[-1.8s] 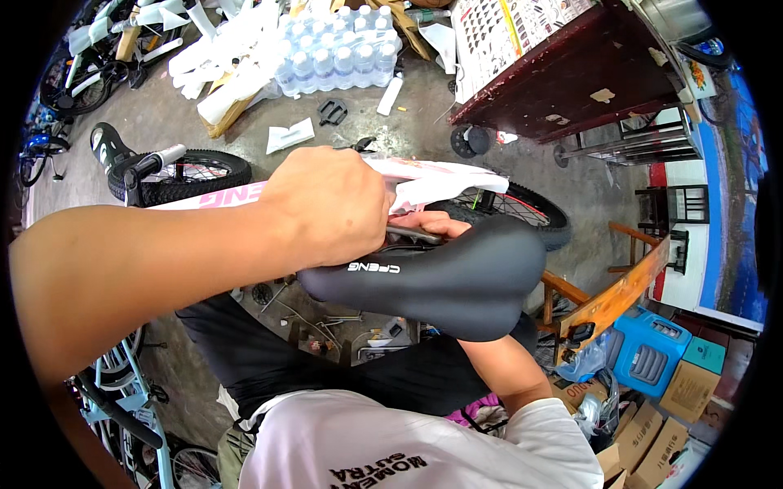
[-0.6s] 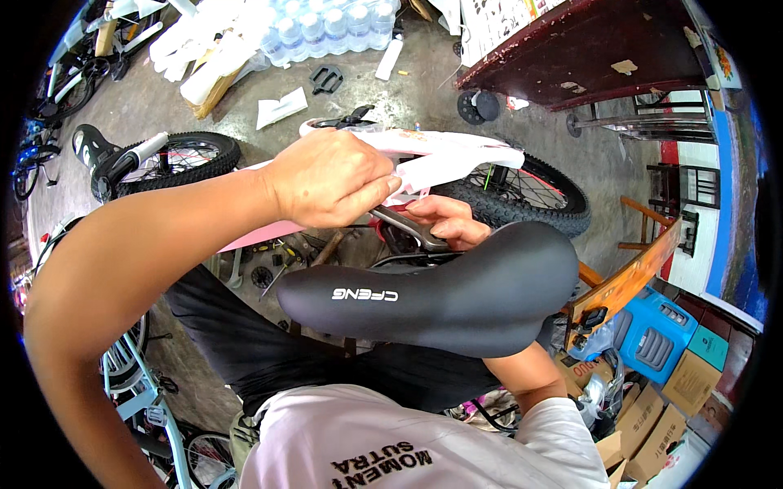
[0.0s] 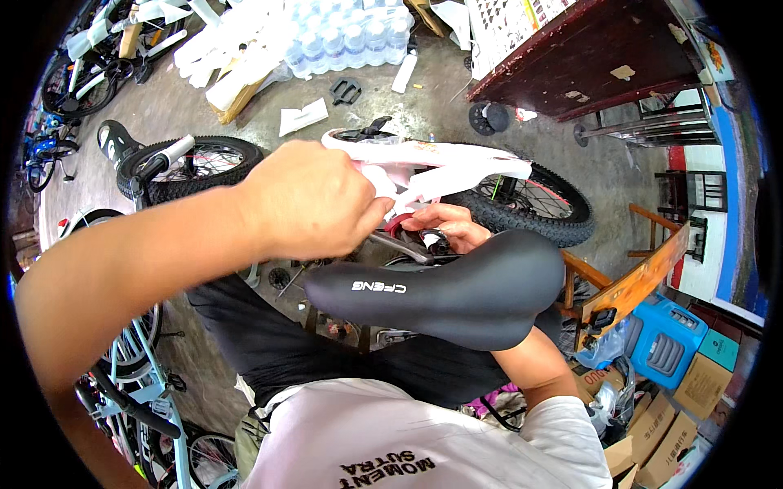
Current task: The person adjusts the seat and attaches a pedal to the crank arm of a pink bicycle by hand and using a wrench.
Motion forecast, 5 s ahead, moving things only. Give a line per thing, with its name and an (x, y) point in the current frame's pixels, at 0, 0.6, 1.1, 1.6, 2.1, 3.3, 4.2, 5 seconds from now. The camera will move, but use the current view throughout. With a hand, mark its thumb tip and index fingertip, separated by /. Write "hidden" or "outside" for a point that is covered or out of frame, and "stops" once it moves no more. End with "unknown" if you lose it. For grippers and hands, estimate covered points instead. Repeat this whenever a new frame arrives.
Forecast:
pink bicycle with black saddle: (410, 189) (411, 188) (406, 183) (420, 183) (400, 187) (420, 175) (422, 173) (425, 165)
metal wrench: (385, 240) (406, 245) (405, 235) (398, 221) (394, 238) (401, 216) (429, 223) (407, 204)
left hand: (379, 204)/(338, 211) (398, 226)/(350, 232) (392, 207)/(350, 220) (398, 191)/(374, 192) (384, 215)/(343, 223) (393, 185)/(368, 187) (418, 217)/(360, 217) (402, 178)/(382, 174)
right hand: (408, 281)/(430, 223) (408, 276)/(427, 238) (415, 267)/(434, 229) (411, 281)/(434, 235) (410, 287)/(437, 226) (411, 269)/(442, 226) (416, 261)/(444, 208) (422, 256)/(445, 209)

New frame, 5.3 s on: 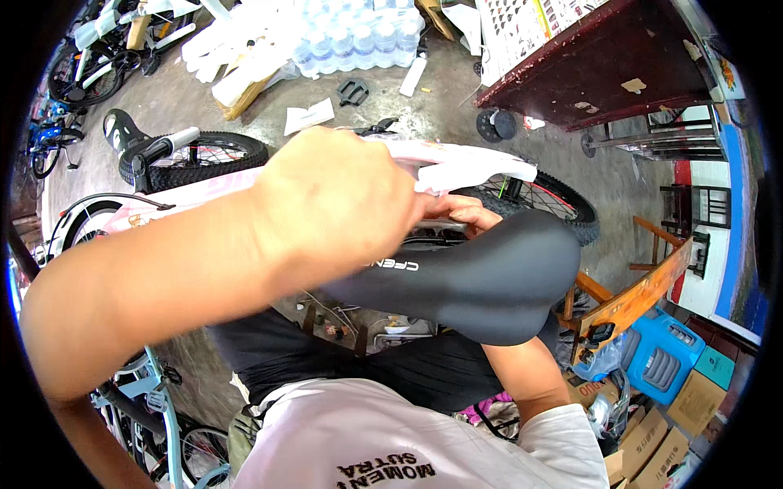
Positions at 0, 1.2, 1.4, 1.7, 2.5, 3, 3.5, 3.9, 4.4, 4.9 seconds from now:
pink bicycle with black saddle: (434, 177) (430, 174) (432, 177) (439, 179) (435, 170) (438, 167) (436, 166) (437, 169) (453, 161) (446, 154)
metal wrench: (426, 225) (410, 214) (401, 215) (439, 235) (416, 217) (408, 208) (406, 208) (425, 217) (422, 195) (421, 184)
left hand: (417, 213)/(366, 208) (410, 188)/(386, 182) (400, 190)/(363, 188) (430, 231)/(366, 222) (414, 189)/(359, 194) (412, 172)/(381, 176) (408, 177)/(355, 184) (417, 202)/(358, 207) (429, 159)/(364, 175) (424, 140)/(374, 153)
right hand: (420, 262)/(442, 218) (421, 260)/(446, 220) (419, 270)/(435, 223) (415, 261)/(429, 216) (432, 244)/(451, 209) (426, 258)/(453, 216) (429, 251)/(451, 206) (439, 236)/(450, 210) (446, 221)/(453, 186) (453, 212)/(462, 179)

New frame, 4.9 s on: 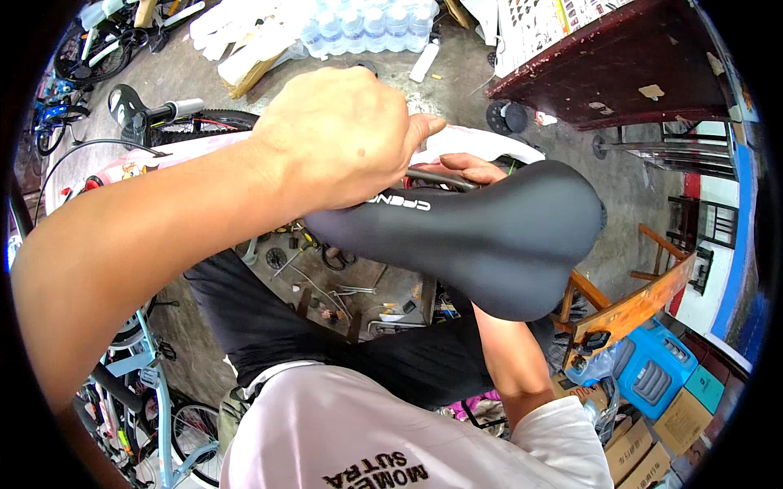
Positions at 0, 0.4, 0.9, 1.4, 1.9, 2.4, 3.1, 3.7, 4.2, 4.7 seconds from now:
pink bicycle with black saddle: (447, 144) (446, 129) (441, 137) (456, 170) (464, 173) (428, 143) (426, 122) (441, 131) (451, 169) (449, 183)
metal wrench: (418, 175) (402, 180) (395, 192) (422, 219) (426, 199) (438, 207) (409, 205) (421, 196) (419, 214) (411, 202)
left hand: (424, 128)/(371, 139) (419, 140)/(392, 149) (411, 152)/(362, 159) (413, 204)/(362, 188) (429, 166)/(360, 179) (404, 178)/(384, 183) (409, 166)/(368, 171) (424, 153)/(367, 157) (409, 185)/(351, 187) (415, 159)/(351, 169)
right hand: (450, 207)/(463, 172) (451, 219)/(455, 195) (440, 243)/(454, 204) (430, 229)/(428, 203) (430, 213)/(421, 184) (443, 216)/(442, 193) (423, 243)/(454, 208) (425, 247)/(456, 188) (435, 236)/(456, 207) (419, 233)/(442, 201)

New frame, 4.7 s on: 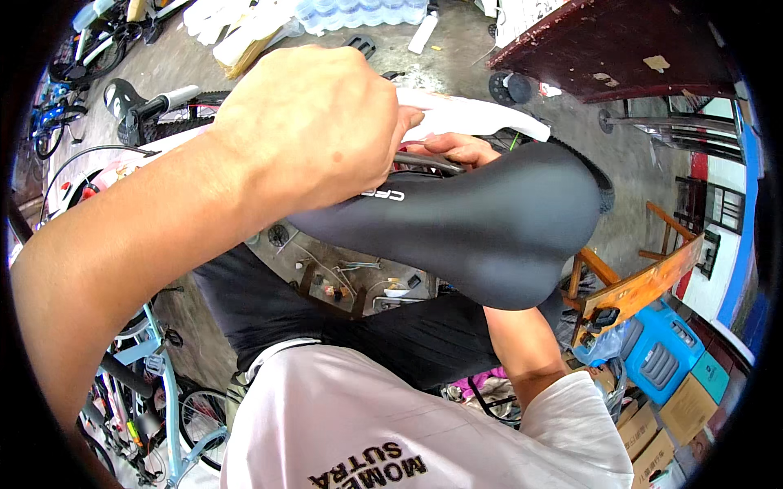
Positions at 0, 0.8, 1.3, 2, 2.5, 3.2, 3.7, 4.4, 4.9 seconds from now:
pink bicycle with black saddle: (438, 120) (425, 93) (424, 72) (397, 99) (394, 88) (316, 91) (408, 57) (413, 52) (423, 60)
metal wrench: (406, 159) (402, 156) (407, 152) (382, 149) (363, 147) (447, 150) (478, 94) (516, 49) (523, 58)
left hand: (408, 112)/(342, 127) (397, 115)/(355, 123) (408, 128)/(374, 122) outside (345, 136)/(361, 180) (468, 154)/(492, 110) outside outside outside
right hand: (417, 194)/(440, 159) (429, 192)/(454, 162) (443, 187)/(459, 159) (503, 83)/(503, 67) (496, 53)/(489, 41) (472, 120)/(424, 121) (478, 87)/(470, 93) (505, 48)/(510, 42) (510, 51)/(529, 45)

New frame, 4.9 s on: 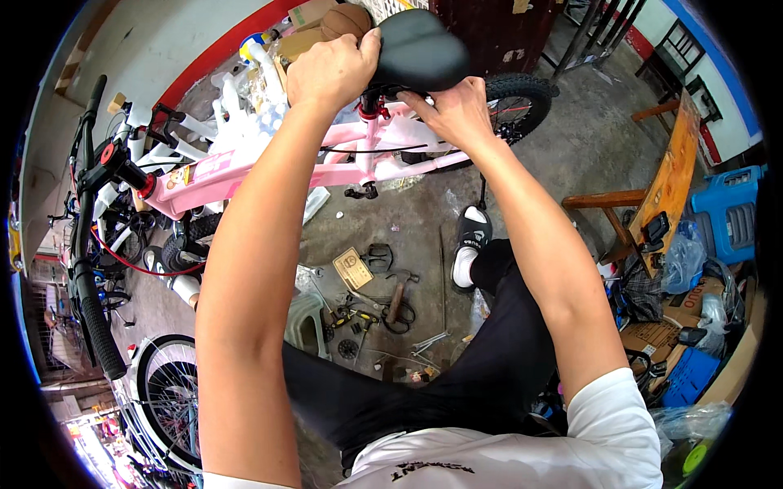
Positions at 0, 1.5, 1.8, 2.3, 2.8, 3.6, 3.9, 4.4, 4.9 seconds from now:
pink bicycle with black saddle: (357, 144) (328, 154) (340, 153) (351, 155) (349, 152) (293, 165) (283, 164) stops
metal wrench: (416, 94) hidden hidden hidden hidden (441, 126) (443, 110) hidden hidden
left hand: (372, 34)/(346, 57) (486, 43)/(449, 37) (415, 40)/(382, 43) (367, 60)/(340, 84) (357, 60)/(335, 80) (369, 53)/(351, 74) (369, 54)/(351, 75) (375, 48)/(357, 72) (378, 52)/(358, 76)
right hand: (404, 97)/(414, 82) (417, 121)/(425, 114) (418, 113)/(431, 93) (414, 114)/(430, 90) (401, 122)/(426, 95) (442, 133)/(442, 139) (438, 119)/(445, 124) (445, 105)/(455, 86) (451, 134)/(470, 134)

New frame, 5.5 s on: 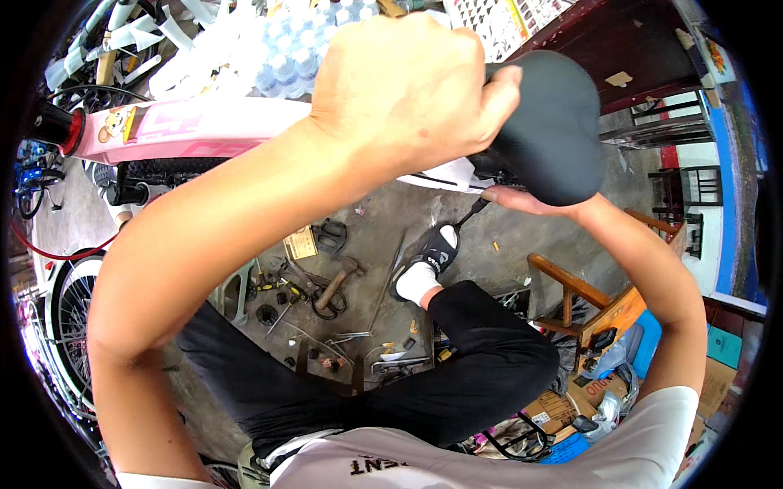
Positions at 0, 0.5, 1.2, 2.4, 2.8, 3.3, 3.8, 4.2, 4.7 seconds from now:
pink bicycle with black saddle: (275, 128) (317, 121) (423, 162) (428, 172) (418, 164) (436, 169) (290, 124) (322, 116) (314, 115)
metal wrench: hidden (509, 144) (560, 158) (537, 121) (535, 140) (526, 143) (517, 145) (510, 147) hidden
left hand: (507, 78)/(438, 72) (528, 61)/(463, 58) (516, 40)/(471, 47) (517, 44)/(474, 44) (518, 45)/(470, 48) (509, 66)/(442, 66) (521, 70)/(451, 67) (529, 64)/(468, 57) (522, 54)/(466, 50)
right hand: (487, 192)/(480, 133) (483, 150)/(493, 154) (539, 161)/(554, 151) (532, 137)/(545, 159) (502, 165)/(524, 173) (502, 175)/(499, 119) (469, 172)/(470, 130) (492, 152)/(500, 155) (539, 158)/(549, 148)

